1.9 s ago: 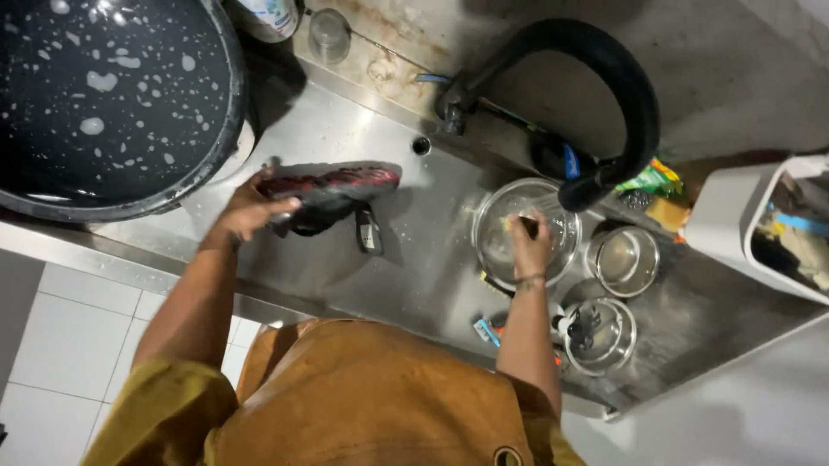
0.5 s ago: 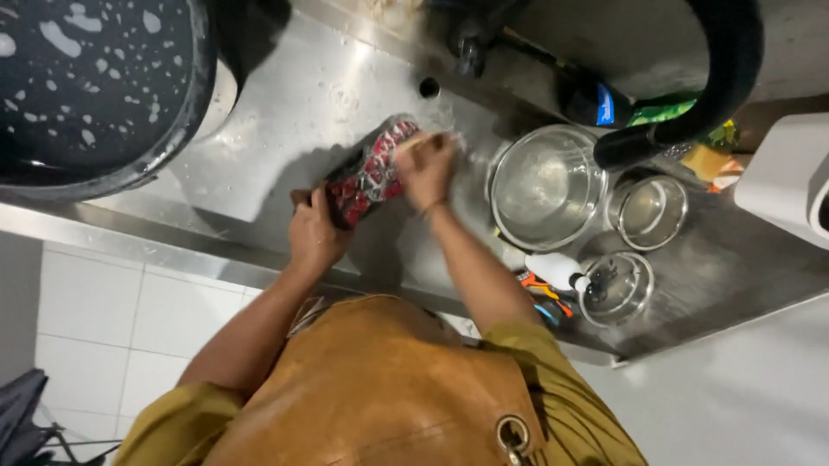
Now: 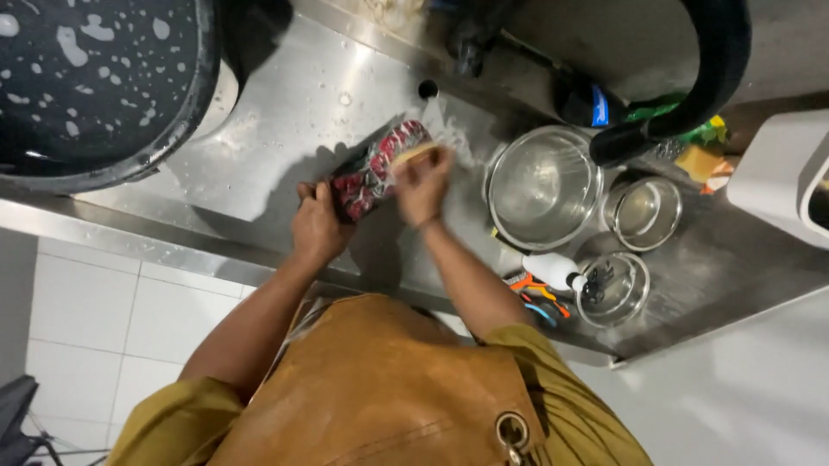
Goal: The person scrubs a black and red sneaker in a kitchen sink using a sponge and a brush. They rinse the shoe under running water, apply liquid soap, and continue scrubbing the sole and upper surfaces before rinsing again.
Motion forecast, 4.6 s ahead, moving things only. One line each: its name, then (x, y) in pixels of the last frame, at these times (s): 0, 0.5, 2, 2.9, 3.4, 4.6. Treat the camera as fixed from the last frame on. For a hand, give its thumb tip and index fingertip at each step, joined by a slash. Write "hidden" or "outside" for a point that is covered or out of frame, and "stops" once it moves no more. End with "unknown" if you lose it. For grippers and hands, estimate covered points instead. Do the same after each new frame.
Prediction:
black and red sneaker: (376, 172) (378, 166) (382, 161) (379, 165) (356, 218) (337, 194)
wooden scrub brush with yellow bristles: (416, 155) (403, 156) (487, 174) (348, 212) (379, 171) (528, 207)
left hand: (350, 225)/(327, 191) (356, 222)/(333, 180) (374, 216)/(348, 154) (368, 214)/(334, 167) (363, 244)/(338, 196) (314, 233)/(299, 169)
right hand: (398, 171)/(413, 156) (390, 172)/(406, 161) (478, 177)/(499, 166) (393, 163)/(401, 162) (373, 185)/(388, 164) (506, 204)/(528, 191)

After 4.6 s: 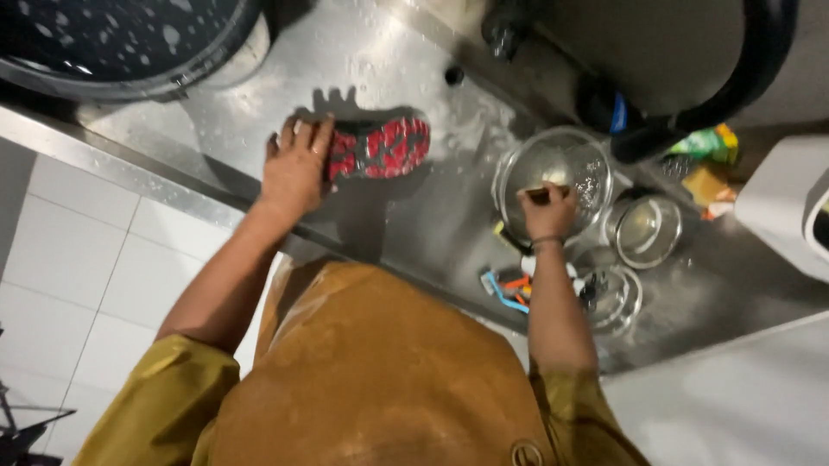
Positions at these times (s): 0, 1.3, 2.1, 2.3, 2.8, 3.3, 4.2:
black and red sneaker: (360, 149) (365, 165) (365, 168) (374, 168) (374, 167) (372, 156) (421, 173)
wooden scrub brush with yellow bristles: (544, 193) (431, 215) (478, 160) (414, 177) (400, 171) (383, 178) (408, 214)
left hand: (330, 186)/(326, 117) (316, 176)/(337, 152) (344, 170)/(367, 144) (343, 180)/(367, 152) (349, 173)/(367, 154) (348, 175)/(357, 169) (377, 206)/(377, 163)
right hand: (522, 187)/(546, 177) (434, 217)/(428, 194) (460, 183)/(490, 144) (413, 195)/(433, 151) (397, 187)/(406, 161) (383, 203)/(380, 163) (403, 223)/(409, 186)

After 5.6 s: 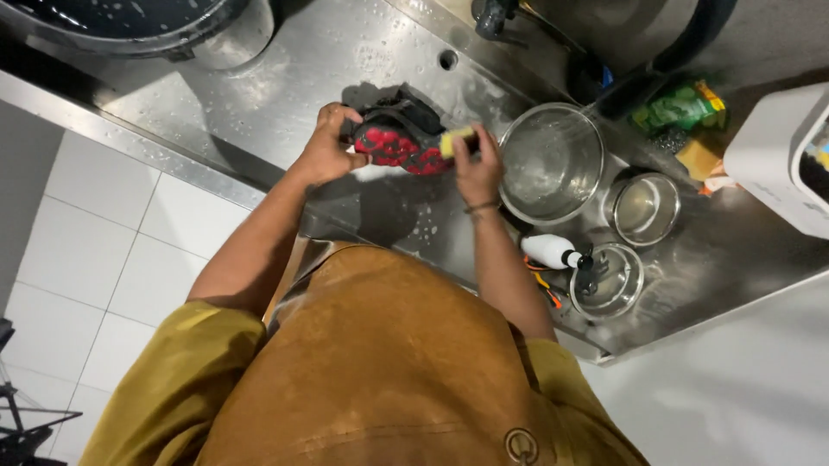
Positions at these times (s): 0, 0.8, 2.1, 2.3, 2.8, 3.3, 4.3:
black and red sneaker: (404, 138) (359, 135) (353, 126) (356, 128) (332, 132) (382, 119) (399, 106)
wooden scrub brush with yellow bristles: (460, 142) (396, 144) (508, 136) (406, 119) (509, 148) (456, 124) (402, 151)
left hand: (370, 161)/(359, 121) (355, 182)/(355, 126) (359, 162)/(368, 102) (370, 161)/(365, 115) (394, 151)/(393, 100) (429, 154)/(435, 122) (389, 158)/(394, 119)
right hand: (460, 142)/(476, 128) (391, 148)/(407, 132) (495, 131)/(514, 128) (394, 129)/(412, 111) (489, 149)/(509, 138) (449, 119)/(467, 102) (438, 137)/(441, 121)

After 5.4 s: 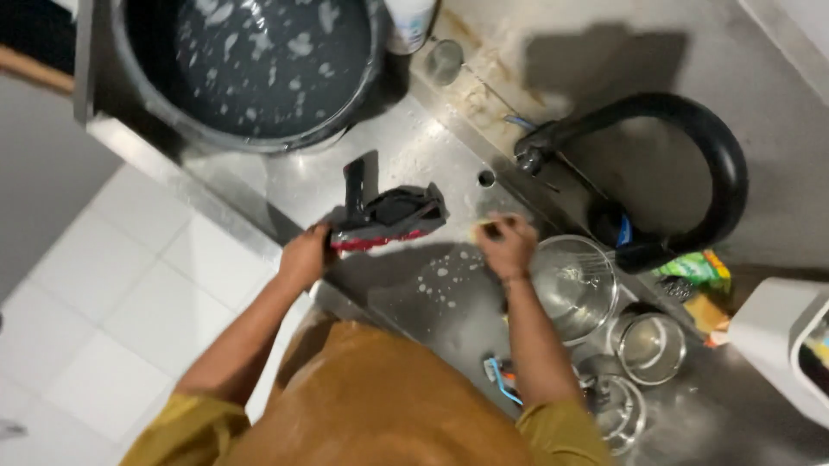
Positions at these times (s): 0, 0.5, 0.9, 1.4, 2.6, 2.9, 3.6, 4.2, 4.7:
black and red sneaker: (386, 220) (389, 220) (393, 212) (397, 226) (429, 234) (421, 227) (419, 232) (437, 230) (474, 251)
wooden scrub brush with yellow bristles: (491, 228) (430, 218) (437, 215) (513, 258) (559, 284) (440, 235) (468, 324) (476, 344) (476, 344)
white bottle with black pump: (563, 371) (563, 371) (563, 371) (563, 371) (563, 371) (563, 371) (563, 371) (572, 380) (443, 326)
left hand: (339, 256)/(335, 226) (364, 240)/(383, 209) (364, 222)/(388, 203) (374, 228)/(394, 206) (418, 244)/(396, 209) (407, 229)/(379, 221) (381, 197)/(371, 211) (408, 212)/(398, 210) (432, 260)/(428, 234)
right hand: (481, 227)/(497, 215) (432, 226)/(439, 212) (440, 215)/(452, 215) (500, 254)/(515, 251) (546, 269)/(564, 274) (472, 245)/(478, 237) (467, 328)/(488, 320) (593, 388)/(632, 415) (469, 304)/(499, 290)

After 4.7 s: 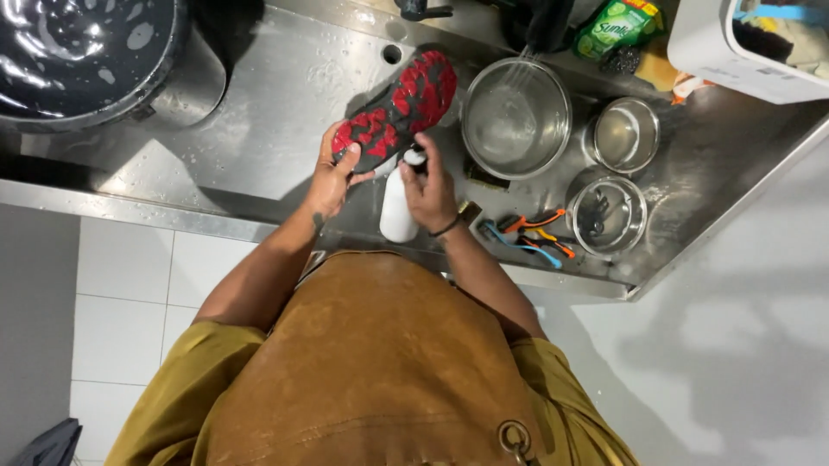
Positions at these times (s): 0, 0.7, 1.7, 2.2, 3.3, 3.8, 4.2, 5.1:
black and red sneaker: (392, 114) (332, 148) (372, 142) (356, 139) (351, 127) (352, 120) (352, 118) (359, 115)
white bottle with black pump: (400, 201) (480, 206) (557, 192) stops
orange handled brush: (532, 221) (532, 221) (528, 231) (505, 115) (365, 103) (369, 127) (386, 88) (378, 135)
left hand: (355, 143)/(342, 122) (305, 137)/(290, 126) (349, 185)/(326, 150) (346, 190)/(322, 142) (340, 167)/(330, 137) (334, 151)/(332, 131) (329, 158)/(330, 137) (341, 163)/(333, 135)
right hand: (409, 165)/(428, 135) (495, 205)/(533, 185) (537, 239)/(535, 234) (510, 117)/(515, 119) (370, 99)/(383, 110) (385, 116)/(394, 120) (388, 96)/(399, 119) (379, 139)/(399, 153)

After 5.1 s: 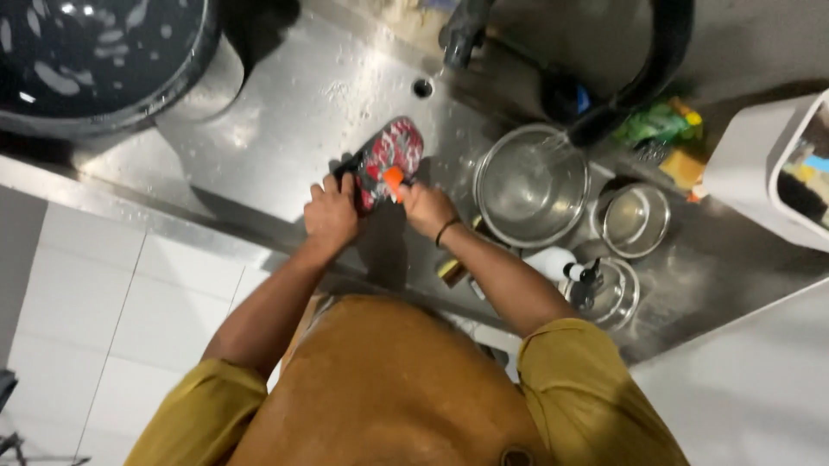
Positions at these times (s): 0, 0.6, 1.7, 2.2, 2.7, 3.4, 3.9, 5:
black and red sneaker: (382, 162) (381, 164) (398, 156) (387, 167) (384, 179) (340, 250) (371, 204) (324, 196)
orange handled brush: (396, 183) (412, 131) (398, 178) (390, 159) (389, 184) (397, 255) (529, 184) (371, 185)
left hand: (353, 207)/(350, 176) (353, 199)/(354, 176) (362, 187)/(358, 173) (355, 195)/(352, 180) (349, 203)/(343, 189) (333, 228)/(340, 194) (360, 255)/(334, 182) (314, 237)/(294, 171)
right hand: (397, 188)/(413, 202) (404, 166)/(412, 158) (407, 186)/(418, 194) (399, 165)/(403, 162) (398, 185)/(407, 189) (401, 245)/(388, 260) (518, 192)/(516, 205) (387, 172)/(390, 187)

